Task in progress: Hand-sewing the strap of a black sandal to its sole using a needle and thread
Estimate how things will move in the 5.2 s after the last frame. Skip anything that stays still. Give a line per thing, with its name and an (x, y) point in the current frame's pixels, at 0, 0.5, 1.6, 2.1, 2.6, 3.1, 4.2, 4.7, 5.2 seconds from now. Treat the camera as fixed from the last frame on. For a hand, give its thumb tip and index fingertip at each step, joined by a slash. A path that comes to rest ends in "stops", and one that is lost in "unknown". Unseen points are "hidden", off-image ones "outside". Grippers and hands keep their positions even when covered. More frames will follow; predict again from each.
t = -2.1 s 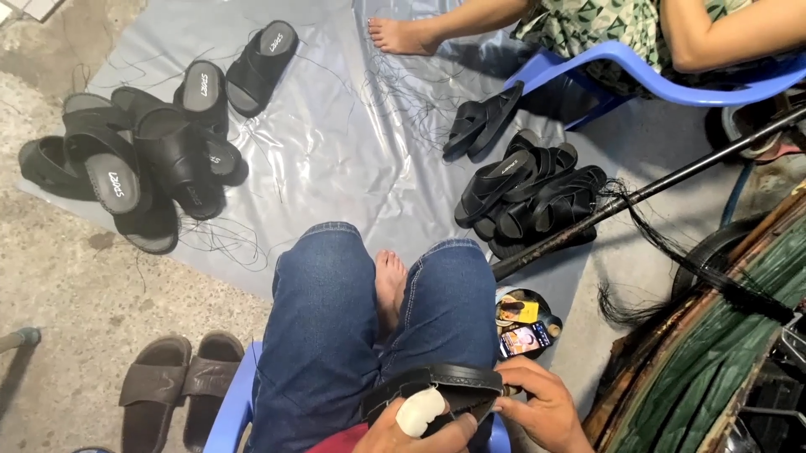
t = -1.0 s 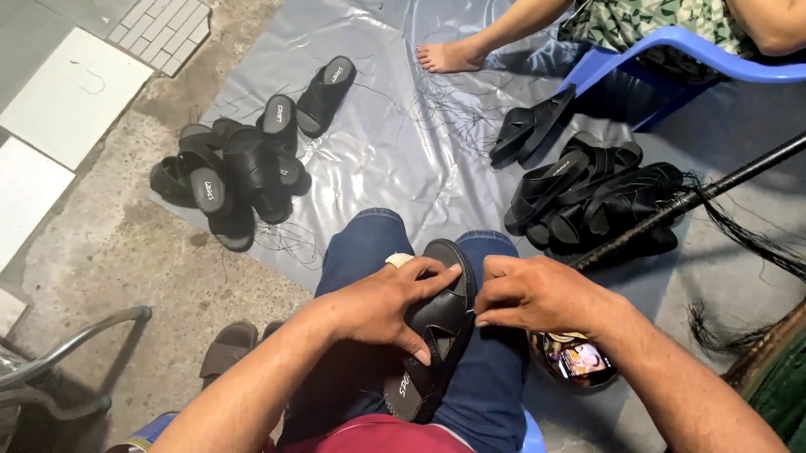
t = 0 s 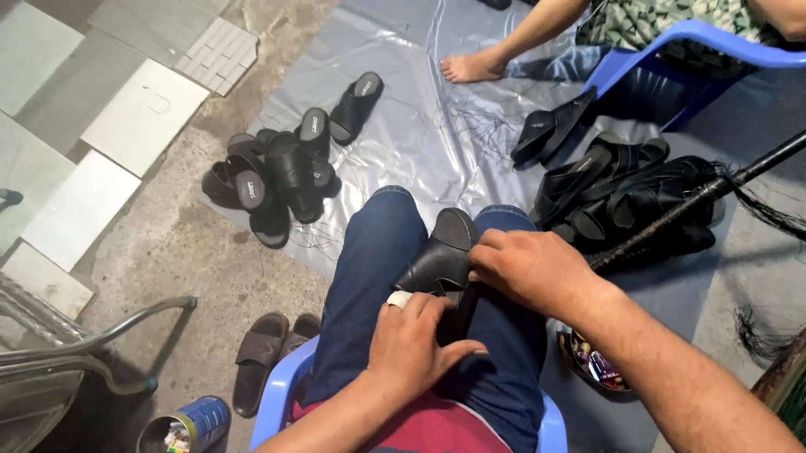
black cross-strap sandal: (441, 279) (440, 287) (441, 289) (443, 287) (438, 288) (437, 293) (436, 290) (437, 297) (453, 296)
left hand: (484, 347)/(450, 304) (435, 314)/(434, 309) (436, 301)/(417, 286) (446, 283)/(425, 273) (431, 312)/(417, 307) (430, 298)/(425, 293) (437, 282)/(418, 270) (431, 291)/(421, 281) (476, 291)/(479, 248)
right hand: (480, 274)/(483, 262) (481, 272)/(478, 256) (469, 267)/(474, 246) (466, 259)/(467, 250) (464, 262)/(471, 250) (462, 264)/(469, 252) (458, 260)/(464, 252) (499, 275)/(477, 266) (544, 289)/(503, 253)

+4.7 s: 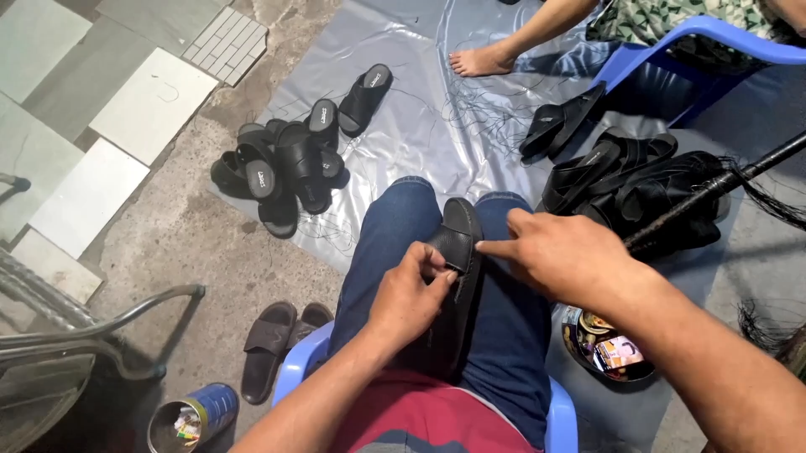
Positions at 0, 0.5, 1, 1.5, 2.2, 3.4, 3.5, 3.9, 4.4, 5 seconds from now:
black cross-strap sandal: (453, 284) (471, 281) (479, 272) (480, 265) (460, 277) (448, 284) (448, 284) (447, 285) (455, 287) (456, 281)
brass-handled sewing awl: hidden hidden (539, 264) (611, 260) (531, 273) (527, 271) (529, 271) (526, 273) (541, 276) (551, 285)
left hand: (448, 279)/(438, 269) (494, 277)/(497, 233) (484, 271)/(490, 263) (470, 291)/(481, 279) (428, 304)/(423, 301) (434, 310)/(443, 305) (428, 312)/(441, 307) (419, 326)/(433, 329) (327, 301)/(345, 300) (482, 248)/(446, 246)
right hand: (518, 262)/(495, 253) (564, 275)/(522, 238) (513, 264)/(508, 268) (635, 231)/(630, 219) (509, 271)/(510, 265) (494, 270)/(492, 264) (496, 269)/(493, 264) (492, 272)/(490, 267) (511, 276)/(507, 271) (522, 281)/(524, 286)

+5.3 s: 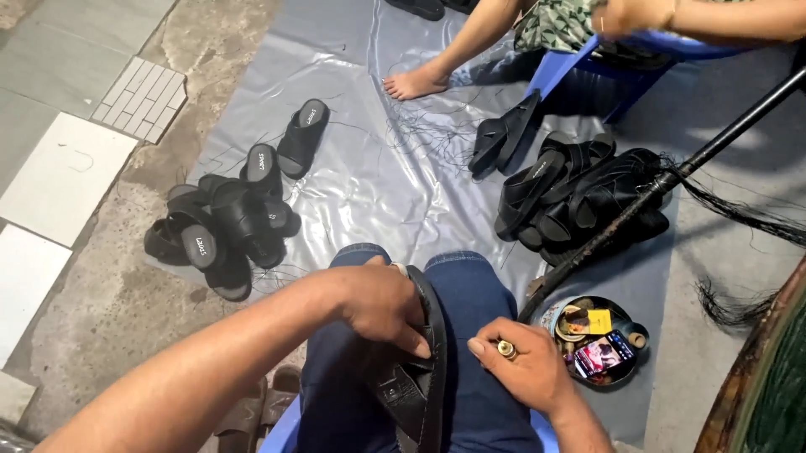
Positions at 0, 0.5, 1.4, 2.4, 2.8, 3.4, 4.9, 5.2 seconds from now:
black cross-strap sandal: (416, 360) (409, 359) (415, 358) (413, 360) (410, 360) (398, 365) (411, 360) (420, 362)
brass-handled sewing awl: (504, 347) (503, 344) (503, 340) (513, 350) (512, 353) (494, 350) (498, 340) (468, 343)
left hand: (424, 352)/(400, 341) (414, 352)/(408, 347) (417, 350)/(412, 340) (424, 358)/(410, 331) (413, 343)/(413, 350) (392, 342)/(396, 331) (394, 369)/(405, 298) (422, 351)/(423, 319)
right hand: (476, 348)/(480, 350) (475, 345)/(480, 348) (475, 340)/(479, 345) (487, 348)/(493, 351) (485, 349)/(492, 353) (466, 349)/(468, 353) (511, 356)/(485, 327) (491, 367)/(462, 340)

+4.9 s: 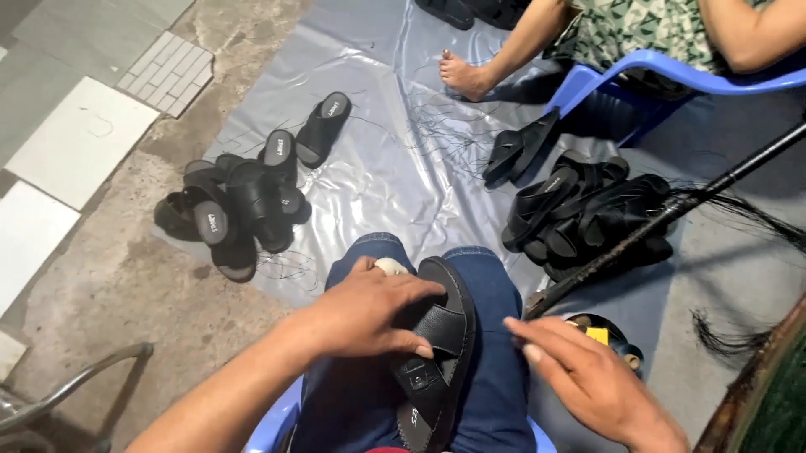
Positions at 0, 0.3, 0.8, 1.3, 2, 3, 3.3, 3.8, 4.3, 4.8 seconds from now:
black cross-strap sandal: (435, 352) (443, 355) (448, 354) (445, 354) (450, 352) (448, 350) (452, 350) (446, 343) (453, 347) (455, 348)
brass-handled sewing awl: (524, 342) (496, 342) (501, 336) (493, 334) (494, 326) (489, 327) (496, 332) (494, 333) (500, 342) (499, 342)
left hand: (425, 358)/(438, 292) (452, 344)/(452, 314) (454, 351)/(447, 320) (451, 347)/(442, 322) (449, 352)/(463, 297) (459, 343)/(459, 296) (456, 344)/(463, 294) (465, 347)/(449, 305) (411, 308)/(412, 299) (465, 308)/(477, 303)
right hand: (536, 359)/(512, 328) (517, 366)/(490, 338) (530, 357)/(497, 336) (519, 351)/(486, 333) (519, 338)/(488, 325) (485, 328)/(486, 316) (486, 333)/(485, 317) (483, 335)/(485, 318) (485, 341)/(493, 317) (483, 340)/(492, 315)

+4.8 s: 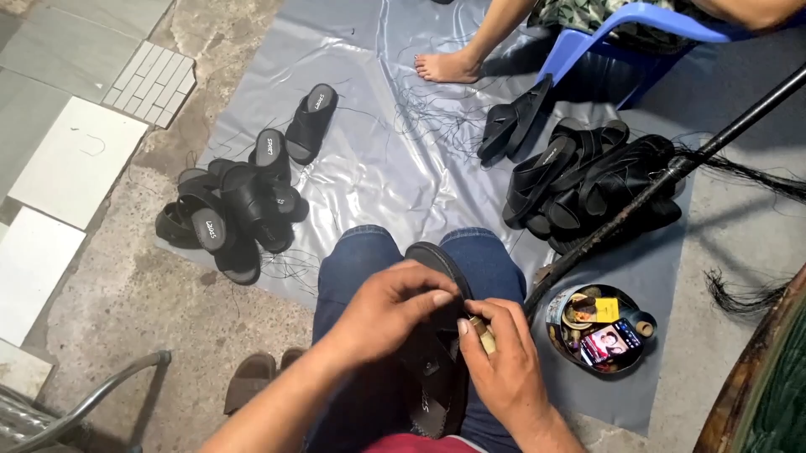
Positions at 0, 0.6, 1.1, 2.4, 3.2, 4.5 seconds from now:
brass-handled sewing awl: (481, 332) (483, 332) (534, 332) (502, 308) (489, 321) (504, 311)
left hand: (439, 301)/(452, 294) (419, 299)/(440, 285) (397, 301)/(453, 282) (423, 322)/(438, 311) (415, 353)/(426, 343) (331, 263)/(346, 281)
right hand: (465, 331)/(472, 305) (465, 328)/(472, 306) (529, 346)/(503, 302) (484, 313)/(483, 305) (465, 325)/(467, 312) (478, 309)/(476, 303)

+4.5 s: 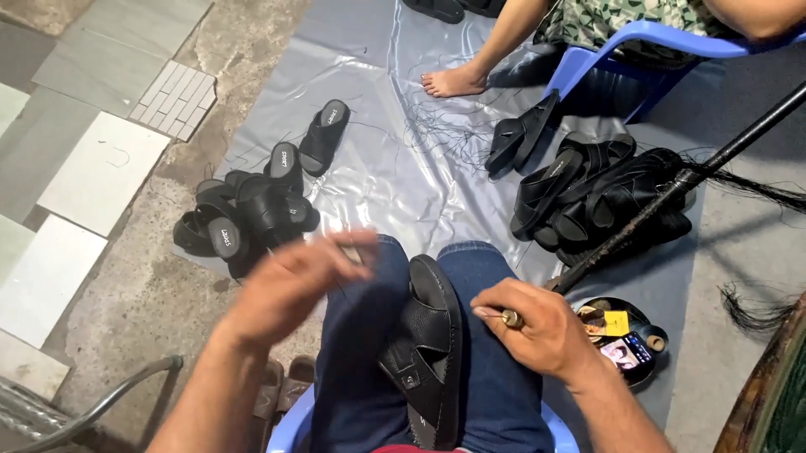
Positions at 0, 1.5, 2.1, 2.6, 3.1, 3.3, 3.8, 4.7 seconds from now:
brass-handled sewing awl: (508, 317) (495, 325) (504, 333) (502, 332) (513, 335) (526, 359) (496, 329) (461, 325)
left hand: (337, 267)/(351, 285) (357, 252)/(382, 276) (405, 318)/(419, 293) (386, 304)/(427, 292) (355, 279)/(366, 266) (147, 224)/(146, 274) (417, 366)/(418, 299) (426, 355)/(421, 289)
right hand: (482, 315)/(479, 309) (466, 325)/(463, 319) (471, 339)/(469, 339) (465, 335)/(465, 334) (479, 339)/(475, 336) (499, 372)/(498, 371) (496, 349)/(472, 316) (489, 336)/(454, 325)

